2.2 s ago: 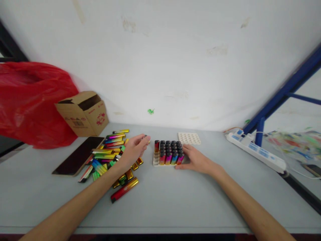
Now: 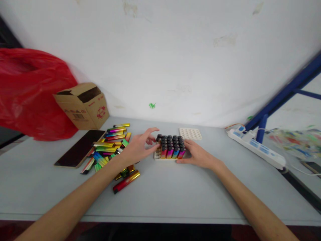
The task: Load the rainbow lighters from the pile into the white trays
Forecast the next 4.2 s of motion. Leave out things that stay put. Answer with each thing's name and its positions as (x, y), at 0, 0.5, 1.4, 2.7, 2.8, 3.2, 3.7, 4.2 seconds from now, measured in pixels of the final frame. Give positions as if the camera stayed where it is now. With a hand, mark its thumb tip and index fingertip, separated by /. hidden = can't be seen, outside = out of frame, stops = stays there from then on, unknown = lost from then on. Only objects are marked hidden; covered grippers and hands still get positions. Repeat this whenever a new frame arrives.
red and gold lighter: hidden hidden (118, 137) (143, 139) (144, 141) (147, 143) (147, 141) (158, 146)
left hand: (157, 144)/(159, 132) (137, 136)/(135, 135) (119, 140)/(118, 138) (149, 129)/(151, 141) (151, 132)/(150, 144) (151, 138)/(148, 148) (154, 137)/(154, 139) (158, 146)/(160, 142)

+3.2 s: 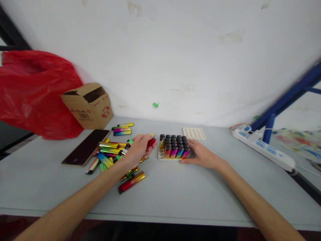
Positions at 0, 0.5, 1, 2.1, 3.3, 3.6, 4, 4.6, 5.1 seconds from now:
red and gold lighter: (150, 143) (151, 140) (162, 146) stops
green and gold lighter: hidden hidden hidden hidden (152, 131) (155, 137) (150, 138) (146, 139) (152, 141)
left hand: (155, 137)/(152, 147) (158, 136)/(158, 138) (162, 146)/(164, 141) (124, 129)/(126, 126) (149, 129)/(148, 129) (155, 140)/(159, 130) (155, 135)/(153, 132) (152, 132)/(147, 135) (158, 137)/(156, 137)

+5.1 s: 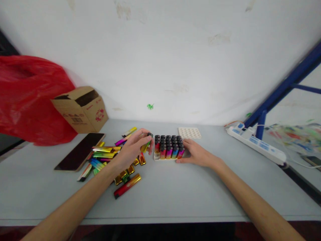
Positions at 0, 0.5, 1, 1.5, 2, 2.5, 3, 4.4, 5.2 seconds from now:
green and gold lighter: (147, 143) (157, 150) (157, 150) (157, 150) (157, 150) (157, 150) (157, 150) hidden hidden
silver and gold lighter: (129, 132) (129, 132) (129, 132) (131, 132) (119, 127) (136, 134) (138, 139) (156, 152) (157, 149)
left hand: (152, 138)/(150, 138) (158, 150)/(159, 146) (155, 146)/(152, 140) (126, 134)/(122, 136) (123, 126)/(119, 124) (141, 126)/(142, 128) (143, 133)/(142, 138) (158, 153)/(158, 150) (158, 157)/(162, 132)
right hand: (176, 163)/(178, 151) (176, 163)/(178, 151) (176, 163)/(177, 150) (176, 163)/(178, 151) (176, 163)/(178, 151) (176, 164)/(178, 151) (176, 163)/(177, 151) (176, 163)/(177, 151) (174, 157)/(177, 145)

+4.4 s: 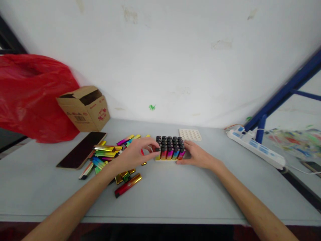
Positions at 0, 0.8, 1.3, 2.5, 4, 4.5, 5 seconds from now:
white tray filled with lighters: (170, 156) (169, 151) (168, 144) (175, 126) (176, 131) stops
spare white slotted tray: (190, 135) (190, 135) (191, 129) (176, 141) (170, 148) stops
silver and gold lighter: (157, 153) (158, 150) (158, 143) hidden (168, 127) stops
magenta and gold lighter: (125, 140) (125, 140) (125, 140) (125, 140) (131, 137) (148, 123) (146, 127)
left hand: (159, 153)/(159, 150) (159, 157)/(163, 133) (161, 148)/(169, 131) (170, 130)/(174, 115) (132, 139)/(130, 139) (149, 127)/(147, 120) (153, 132)/(151, 140)
right hand: (176, 164)/(177, 152) (175, 158)/(177, 146) (188, 145)/(189, 136) (180, 152)/(175, 145) (178, 159)/(177, 140) (179, 158)/(179, 136) (178, 158)/(179, 136)

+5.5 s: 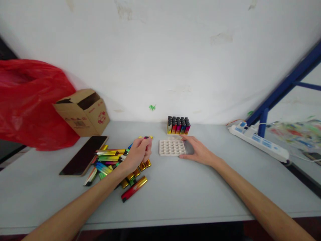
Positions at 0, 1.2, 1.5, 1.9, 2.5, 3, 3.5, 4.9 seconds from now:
magenta and gold lighter: (146, 139) (146, 139) (149, 140) (154, 138) (164, 138) (178, 138) (181, 137) (181, 137)
left hand: (155, 139)/(146, 147) (152, 141)/(146, 147) (157, 139)/(152, 144) (159, 137)/(159, 142) (166, 137)/(167, 136) (179, 139)/(182, 137) (156, 134)/(154, 133) (156, 131)/(157, 136)
right hand: (180, 156)/(179, 135) (181, 156)/(179, 136) (181, 156)/(180, 136) (181, 156)/(180, 135) (178, 162)/(177, 135) (178, 160)/(179, 132) (177, 162)/(175, 142) (180, 159)/(177, 141)

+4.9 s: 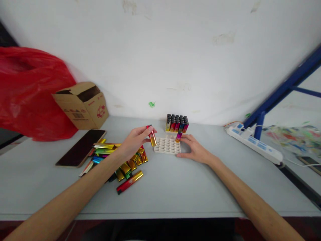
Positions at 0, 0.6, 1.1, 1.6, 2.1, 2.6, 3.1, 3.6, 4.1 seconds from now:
red and gold lighter: (152, 136) (155, 134) (150, 135) (146, 135) (153, 133) (181, 136) (178, 138) (179, 136) (179, 136)
left hand: (154, 127)/(155, 133) (160, 134)/(159, 138) (159, 133)/(153, 139) (154, 134)/(146, 142) (158, 133)/(154, 136) (179, 136)/(180, 134) (179, 136)/(182, 134) (180, 134)/(183, 133) (180, 134)/(183, 132)

